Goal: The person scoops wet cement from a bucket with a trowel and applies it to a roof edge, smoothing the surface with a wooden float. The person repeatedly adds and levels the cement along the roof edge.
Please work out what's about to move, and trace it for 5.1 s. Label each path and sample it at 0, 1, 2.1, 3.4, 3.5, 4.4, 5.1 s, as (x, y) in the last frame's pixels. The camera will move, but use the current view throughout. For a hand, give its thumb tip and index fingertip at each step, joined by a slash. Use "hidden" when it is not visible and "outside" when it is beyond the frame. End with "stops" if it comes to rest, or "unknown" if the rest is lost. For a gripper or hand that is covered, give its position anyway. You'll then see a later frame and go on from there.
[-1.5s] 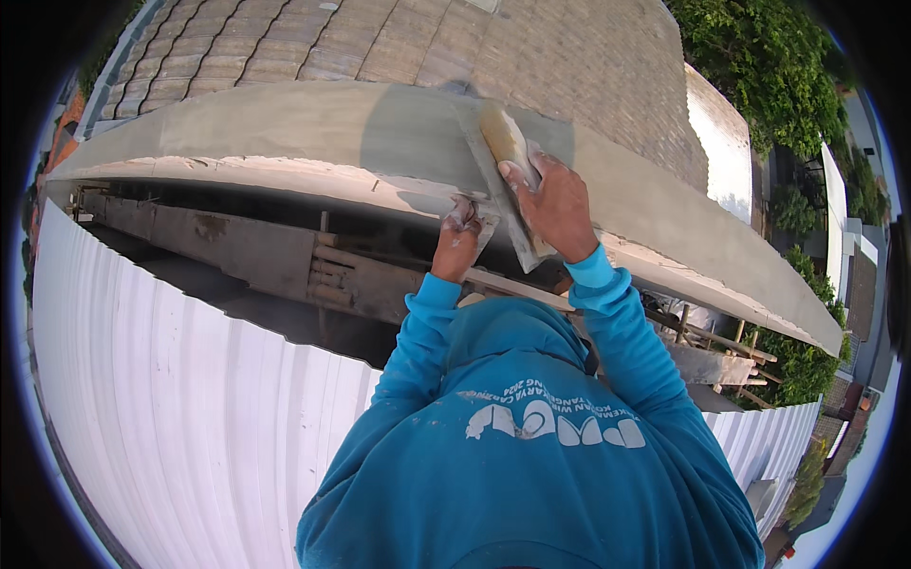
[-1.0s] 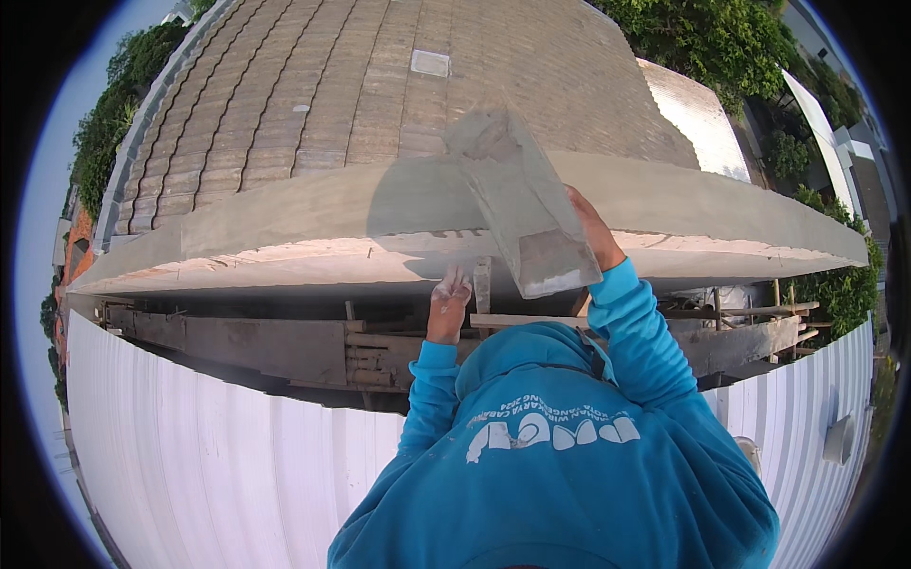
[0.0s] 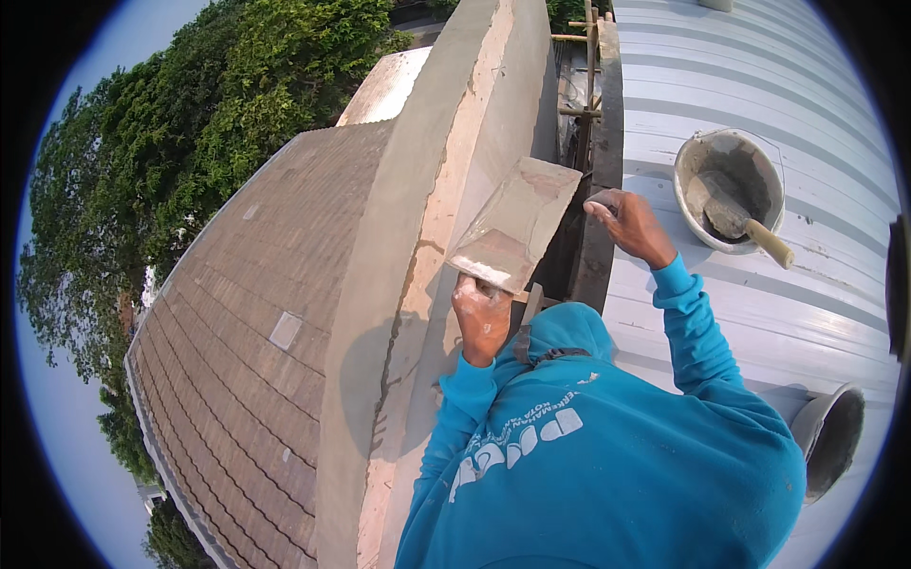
rectangular plastering float with wooden handle: (517, 225) (549, 191) (694, 179) (699, 163) (701, 153) (677, 160) (520, 198)
pointed metal trowel with wooden handle: (744, 228) (766, 210) (752, 216) (721, 250) (717, 265) (720, 235) (682, 217)
left hand: (516, 274)/(497, 261) (539, 235)/(520, 207) (673, 205)/(674, 172) (684, 186)/(677, 165) (683, 175)/(677, 152) (645, 183)/(640, 152) (511, 239)/(497, 214)
right hand: (599, 204)/(598, 208) (789, 226)/(796, 226) (760, 239)/(759, 252) (708, 277)/(692, 281) (700, 291)/(682, 301) (727, 241)/(722, 246) (717, 213)/(692, 203)

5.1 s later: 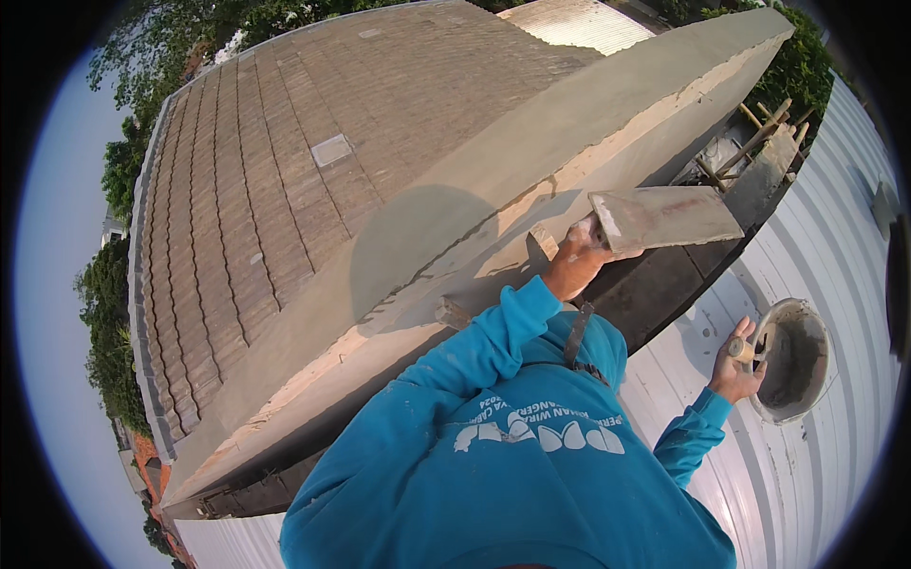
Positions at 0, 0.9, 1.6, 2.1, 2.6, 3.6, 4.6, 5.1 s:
rectangular plastering float with wooden handle: (663, 220) (603, 217) (558, 205) (668, 166) (615, 130) (400, 253) (484, 199) (369, 291)
pointed metal trowel with wooden handle: (754, 349) (737, 358) (737, 358) (737, 358) hidden hidden hidden hidden
left hand: (632, 246)/(632, 214) (571, 243)/(583, 216) (526, 290)/(515, 242) (391, 321)/(391, 322) (375, 328)/(379, 319) (391, 323)/(386, 308) (391, 333)/(385, 319) (397, 332)/(382, 317)
right hand: (765, 361)/(754, 334) (739, 310)/(732, 294) (600, 212)/(576, 196) (694, 178)/(680, 160) (631, 131)/(618, 128) (421, 244)/(391, 227) (504, 196)/(478, 168) (380, 293)/(357, 275)

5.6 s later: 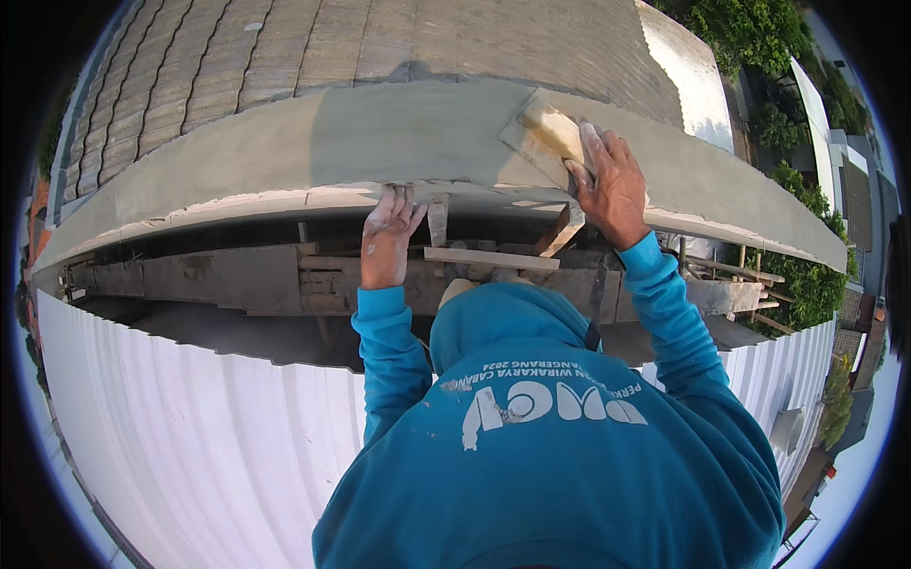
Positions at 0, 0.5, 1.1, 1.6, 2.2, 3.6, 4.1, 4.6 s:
rectangular plastering float with wooden handle: (559, 145) (687, 181) (591, 168) (660, 159) (744, 203) (709, 192) (286, 241) (407, 185)
left hand: (404, 219)/(390, 185) (394, 213)/(380, 183) (379, 206)/(378, 181) (380, 208)/(386, 185) (383, 206)/(387, 183) (389, 218)/(394, 190) (368, 253)/(367, 228) (402, 244)/(422, 213)
right hand: (571, 168)/(582, 130) (690, 201)/(710, 182) (591, 184)/(608, 148) (665, 167)/(685, 151) (742, 196)/(756, 199) (710, 188)/(732, 184) (305, 241)/(299, 187) (431, 164)/(407, 170)

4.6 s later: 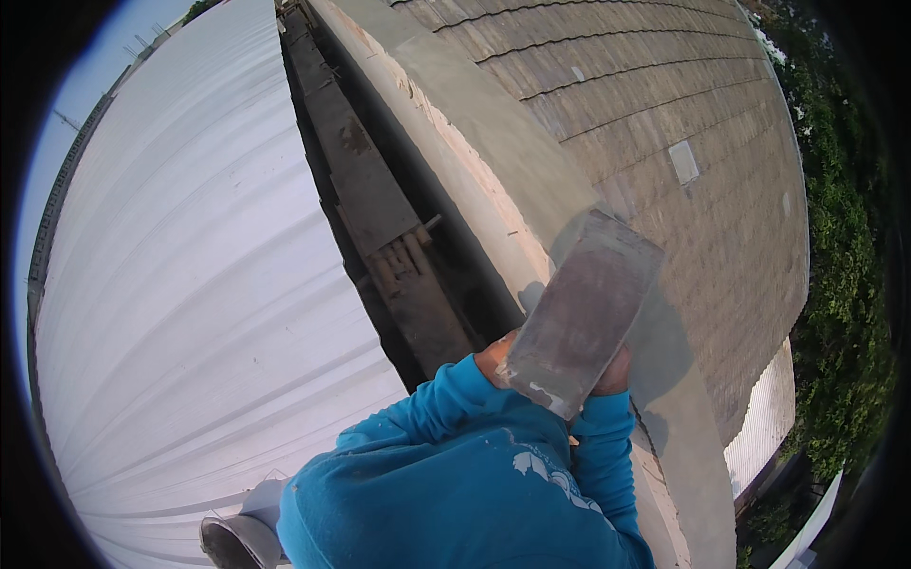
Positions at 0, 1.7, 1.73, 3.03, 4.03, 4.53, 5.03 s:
rectangular plastering float with wooden handle: (582, 313) (470, 110) (491, 128) (602, 264) (623, 346) (620, 307) (606, 345)
left hand: (545, 338)/(568, 336) (466, 116)/(459, 93) (485, 134)/(482, 106) (591, 272)/(605, 233) (614, 346)/(640, 310) (615, 320)/(640, 283) (603, 348)/(627, 310)
right hand: (606, 320)/(587, 303) (559, 439)/(563, 426) (554, 438)/(559, 424) (570, 448)/(579, 434) (597, 445)/(600, 434) (582, 457)/(587, 448) (583, 464)/(590, 453)

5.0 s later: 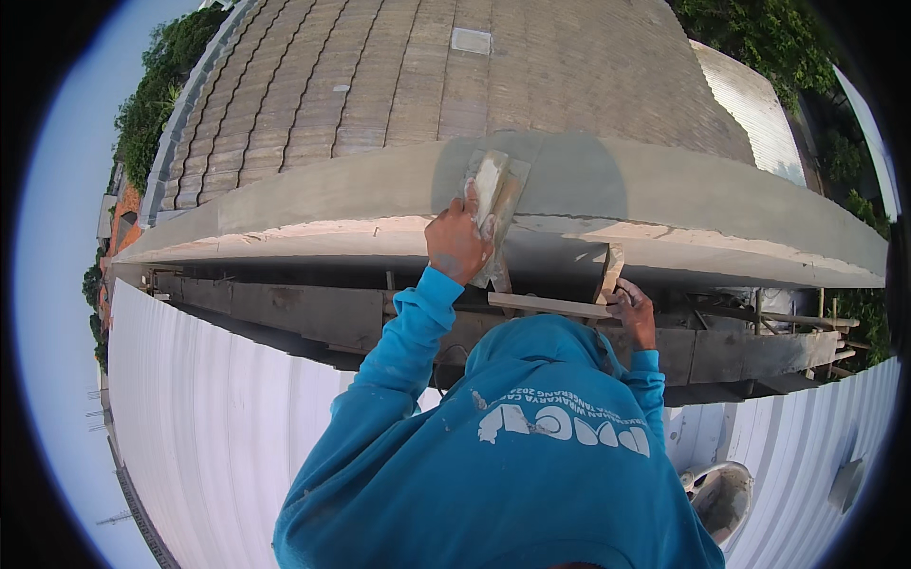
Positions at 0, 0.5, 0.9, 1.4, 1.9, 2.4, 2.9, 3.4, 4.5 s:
rectangular plastering float with wooden handle: (491, 213) (489, 195) (453, 191) (486, 234) (453, 224) (432, 184) (432, 177) (476, 192) (642, 197)
left hand: (492, 217)/(470, 179) (494, 211)/(471, 168) (465, 206)/(446, 170) (474, 239)/(458, 197) (464, 229)/(443, 189) (447, 191)/(426, 158) (450, 181)/(424, 155) (476, 199)/(454, 165) (651, 212)/(650, 170)
right hand: (619, 293)/(617, 280) (613, 292)/(610, 279) (620, 294)/(617, 283) (614, 295)/(610, 280) (611, 305)/(609, 291) (617, 300)/(614, 290) (631, 308)/(631, 298) (632, 305)/(631, 295) (638, 307)/(638, 297)

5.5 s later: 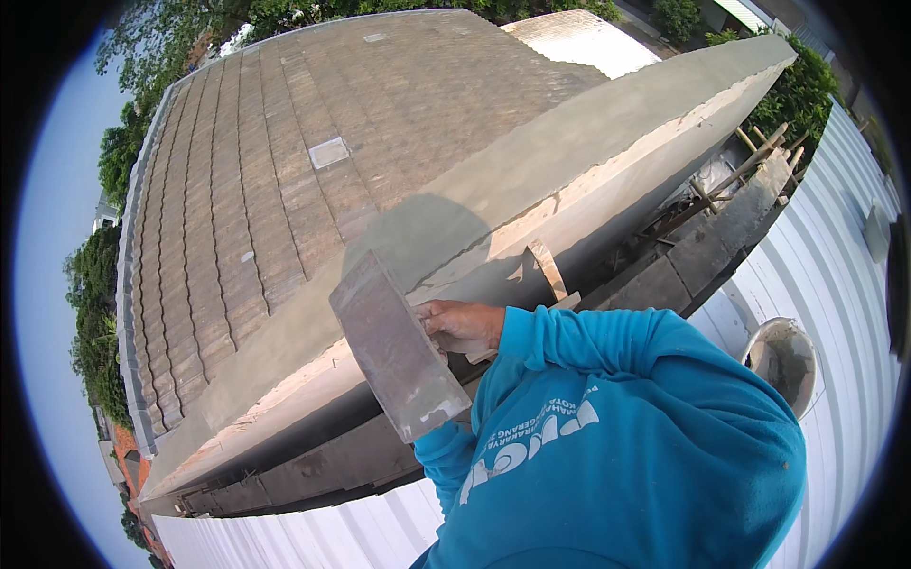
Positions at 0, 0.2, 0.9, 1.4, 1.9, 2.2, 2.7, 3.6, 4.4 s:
rectangular plastering float with wooden handle: (399, 346) (406, 281) (538, 166) (658, 95) (712, 73) (703, 78) (691, 72) (587, 144) (651, 116)
left hand: (409, 357)/(412, 337) (414, 351)/(420, 334) (413, 305)/(418, 301) (412, 315)/(411, 304) (413, 321)/(409, 308) (417, 319)/(413, 307) (413, 323)/(411, 310) (426, 327)/(424, 318) (432, 317)/(428, 306)
right hand: (415, 331)/(391, 333) (405, 273)/(396, 259) (544, 175)/(531, 141) (666, 103)/(663, 78) (713, 77)/(716, 64) (702, 79)/(707, 68) (691, 78)/(697, 67) (596, 157)/(592, 121) (651, 128)/(657, 101)

